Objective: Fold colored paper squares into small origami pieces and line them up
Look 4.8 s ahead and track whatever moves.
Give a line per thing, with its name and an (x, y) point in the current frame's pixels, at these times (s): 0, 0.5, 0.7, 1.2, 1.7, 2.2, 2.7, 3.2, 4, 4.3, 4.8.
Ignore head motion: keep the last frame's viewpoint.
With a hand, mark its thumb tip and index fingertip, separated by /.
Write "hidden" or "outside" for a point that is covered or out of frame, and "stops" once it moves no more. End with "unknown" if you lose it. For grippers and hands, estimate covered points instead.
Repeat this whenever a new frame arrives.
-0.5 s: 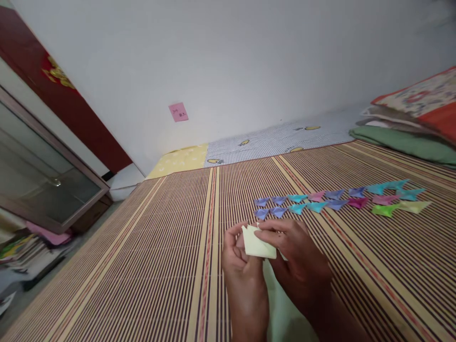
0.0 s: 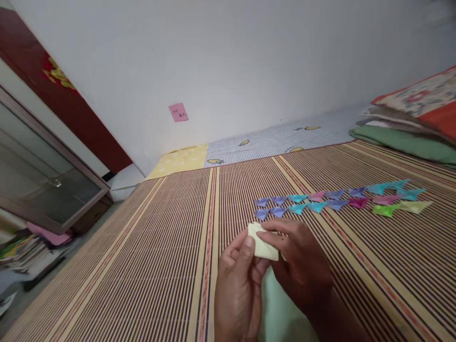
pale yellow folded paper: (262, 244) (255, 239) (258, 241) (265, 245) (261, 247) (254, 246) (255, 250) (270, 263) (250, 244) (247, 242) (245, 240)
left hand: (253, 235)/(252, 230) (247, 231)/(250, 225) (250, 231)/(256, 227) (259, 234)/(273, 246) (254, 234)/(261, 242) (262, 238)/(269, 260) (264, 243)/(270, 259) (267, 244)/(270, 270) (247, 233)/(252, 242) (245, 231)/(248, 237) (241, 232)/(246, 239)
right hand: (273, 242)/(256, 238) (262, 231)/(256, 227) (264, 230)/(262, 235) (267, 232)/(264, 237) (263, 232)/(265, 240) (263, 234)/(263, 245) (261, 235)/(264, 246) (259, 236)/(264, 250) (258, 234)/(263, 242) (251, 238)/(259, 252) (250, 244)/(261, 261)

